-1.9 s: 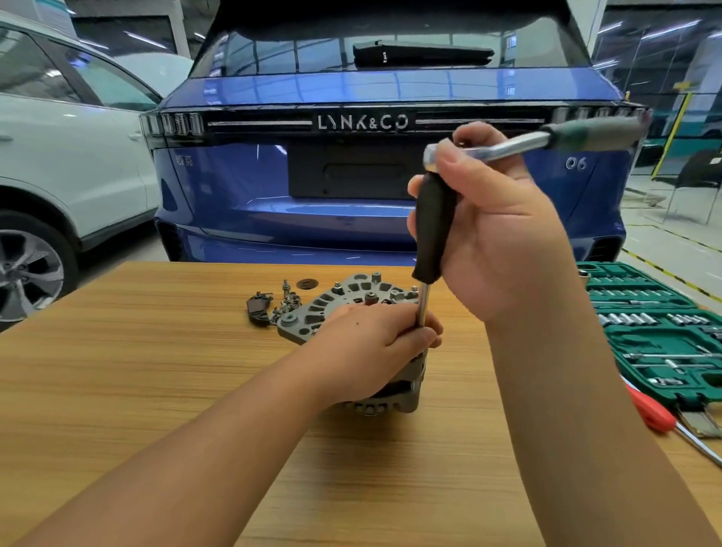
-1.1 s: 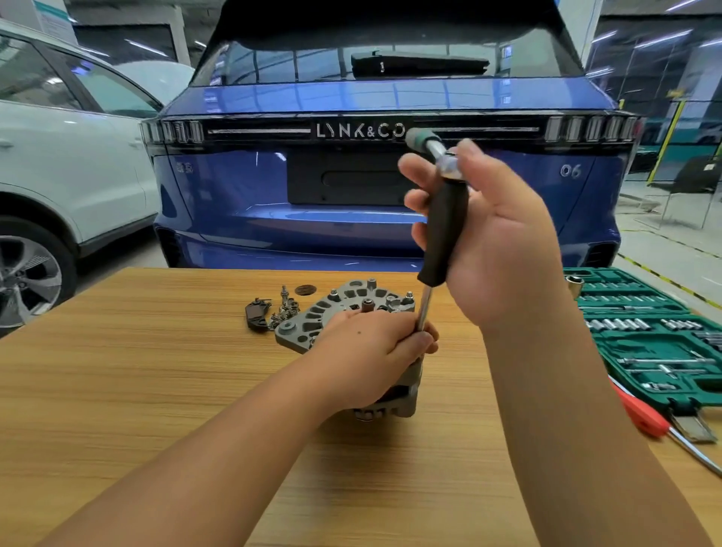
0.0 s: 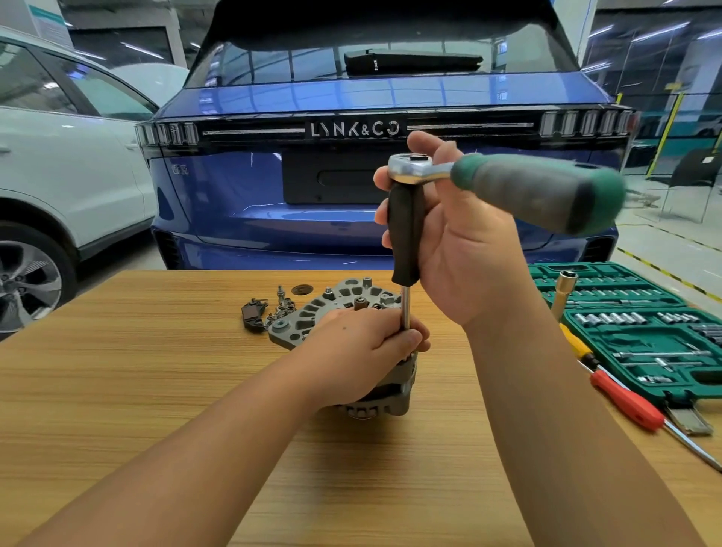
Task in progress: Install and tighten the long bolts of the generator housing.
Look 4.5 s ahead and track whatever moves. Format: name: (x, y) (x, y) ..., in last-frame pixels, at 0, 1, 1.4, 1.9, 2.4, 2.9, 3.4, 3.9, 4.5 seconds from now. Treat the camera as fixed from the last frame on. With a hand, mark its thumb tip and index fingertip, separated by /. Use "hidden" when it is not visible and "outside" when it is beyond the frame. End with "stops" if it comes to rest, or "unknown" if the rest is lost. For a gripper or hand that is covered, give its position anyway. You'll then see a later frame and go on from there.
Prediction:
ratchet wrench with green-grey grip and black socket driver: (411, 171) (413, 169) (414, 170) (411, 170) (426, 167) (412, 171) (422, 174) (412, 182) (424, 166)
left hand: (419, 327)/(434, 334) (415, 331)/(430, 339) (419, 325)/(433, 326) (419, 326)/(432, 326) (420, 328)/(423, 349) (416, 331)/(433, 334) (418, 331)/(435, 333) (423, 327)/(436, 337) (423, 328)/(432, 342)
right hand: (431, 149)/(403, 145) (431, 157)/(377, 168) (415, 178)/(414, 157) (441, 151)/(393, 140) (394, 167)/(415, 159) (429, 157)/(380, 162) (422, 178)/(421, 150) (417, 169)/(391, 140) (377, 146)/(420, 130)

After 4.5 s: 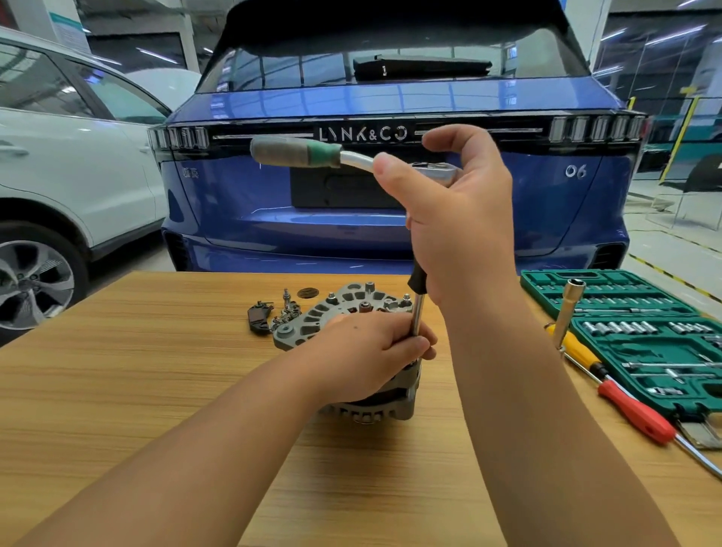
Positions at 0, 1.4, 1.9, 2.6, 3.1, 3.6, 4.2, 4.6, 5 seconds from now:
ratchet wrench with green-grey grip and black socket driver: (429, 174) (420, 183) (421, 180) (419, 179) (427, 182) (415, 191) (419, 179) stops
right hand: (382, 154)/(426, 138) (425, 170)/(394, 144) (382, 169)/(419, 159) (440, 161)/(399, 167) (424, 179)/(437, 146) (424, 169)/(395, 153) (376, 165)/(417, 165) (437, 163)/(397, 163) (421, 180)/(432, 158)

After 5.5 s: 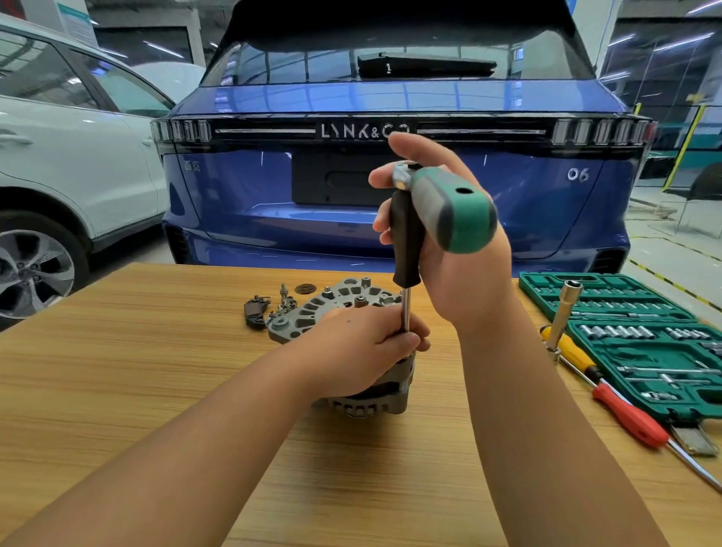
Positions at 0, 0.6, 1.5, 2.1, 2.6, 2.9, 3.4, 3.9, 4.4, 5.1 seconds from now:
ratchet wrench with green-grey grip and black socket driver: (408, 180) (412, 174) (429, 179) (408, 179) (405, 186) (414, 175) (402, 176) (421, 180) (410, 183) (413, 178)
left hand: (415, 332)/(432, 332) (418, 334)/(418, 358) (421, 336)/(438, 333) (417, 330)/(429, 344) (417, 332)/(434, 336) (420, 336)/(428, 353) (415, 337)/(432, 342) (417, 336)/(434, 339) (420, 332)/(435, 332) (422, 334)/(430, 346)
right hand: (417, 176)/(384, 145) (367, 160)/(414, 158) (440, 163)/(428, 167) (385, 194)/(386, 150) (411, 172)/(402, 146) (376, 166)/(420, 157) (417, 161)/(383, 166) (422, 175)/(409, 165) (429, 193)/(384, 149) (373, 173)/(403, 154)

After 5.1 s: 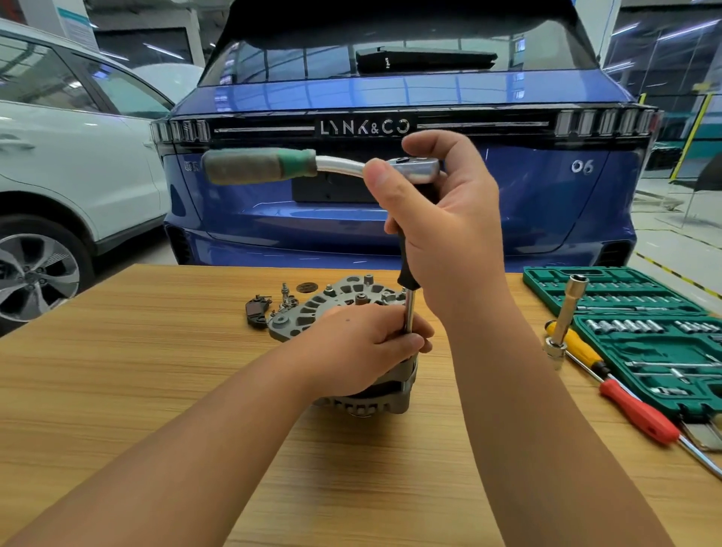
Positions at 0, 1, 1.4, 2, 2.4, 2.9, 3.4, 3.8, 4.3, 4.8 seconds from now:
ratchet wrench with green-grey grip and black socket driver: (411, 170) (441, 173) (407, 175) (423, 171) stops
left hand: (423, 332)/(431, 344) (425, 331)/(440, 329) (425, 331)/(439, 327) (420, 330)/(425, 347) (430, 332)/(429, 352) (427, 333)/(442, 331) (425, 333)/(442, 327) (424, 332)/(442, 326) (431, 325)/(441, 340) (426, 326)/(429, 348)
right hand: (370, 166)/(400, 146) (434, 163)/(429, 148) (417, 175)/(380, 136) (379, 165)/(422, 146) (377, 167)/(418, 159) (442, 156)/(379, 166) (403, 186)/(394, 148) (442, 160)/(392, 140) (380, 180)/(413, 157) (379, 173)/(398, 162)

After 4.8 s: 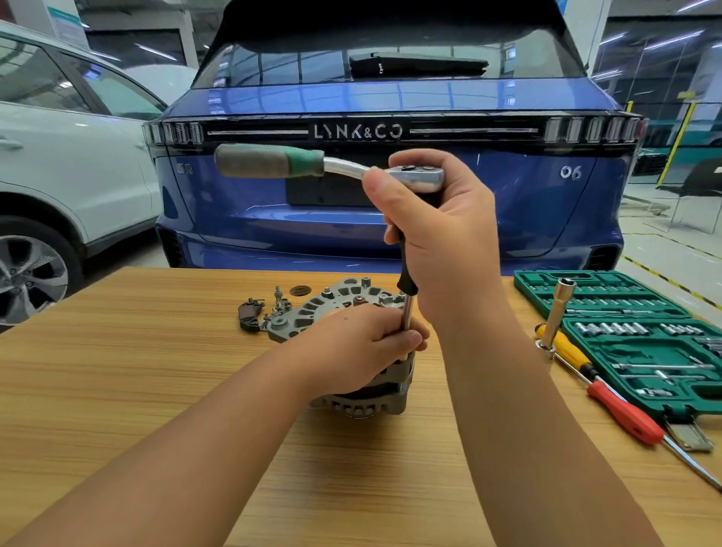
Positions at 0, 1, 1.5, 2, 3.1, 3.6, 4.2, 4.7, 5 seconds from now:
ratchet wrench with green-grey grip and black socket driver: (413, 178) (414, 183) (409, 183) (406, 183) (411, 179) (416, 181) (448, 186) (425, 180) (454, 183)
left hand: (418, 329)/(420, 352) (416, 337)/(432, 343) (408, 343)/(428, 343) (408, 340)/(426, 342) (417, 334)/(422, 349) (417, 334)/(434, 332) (418, 332)/(422, 348) (420, 333)/(434, 333) (420, 333)/(434, 333)
right hand: (371, 180)/(389, 169) (431, 172)/(392, 179) (421, 169)/(395, 181) (407, 172)/(410, 166) (431, 153)/(403, 143) (425, 155)/(408, 159) (420, 155)/(401, 154) (435, 150)/(412, 156) (423, 163)/(418, 154)

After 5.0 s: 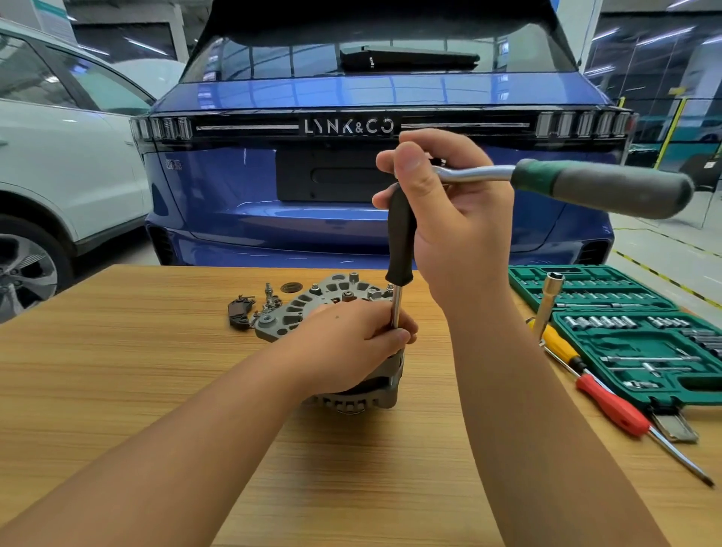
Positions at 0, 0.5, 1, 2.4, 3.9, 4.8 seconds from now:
ratchet wrench with green-grey grip and black socket driver: (438, 175) (419, 174) (427, 176) (414, 180) (429, 172) (411, 170)
left hand: (407, 328)/(422, 328) (406, 327)/(422, 331) (405, 328)/(423, 329) (411, 326)/(411, 343) (406, 327)/(422, 333) (405, 325)/(420, 329)
right hand: (406, 155)/(401, 146) (468, 121)/(403, 137) (389, 157)/(387, 144) (378, 167)/(377, 153) (466, 130)/(401, 151) (441, 134)/(396, 142)

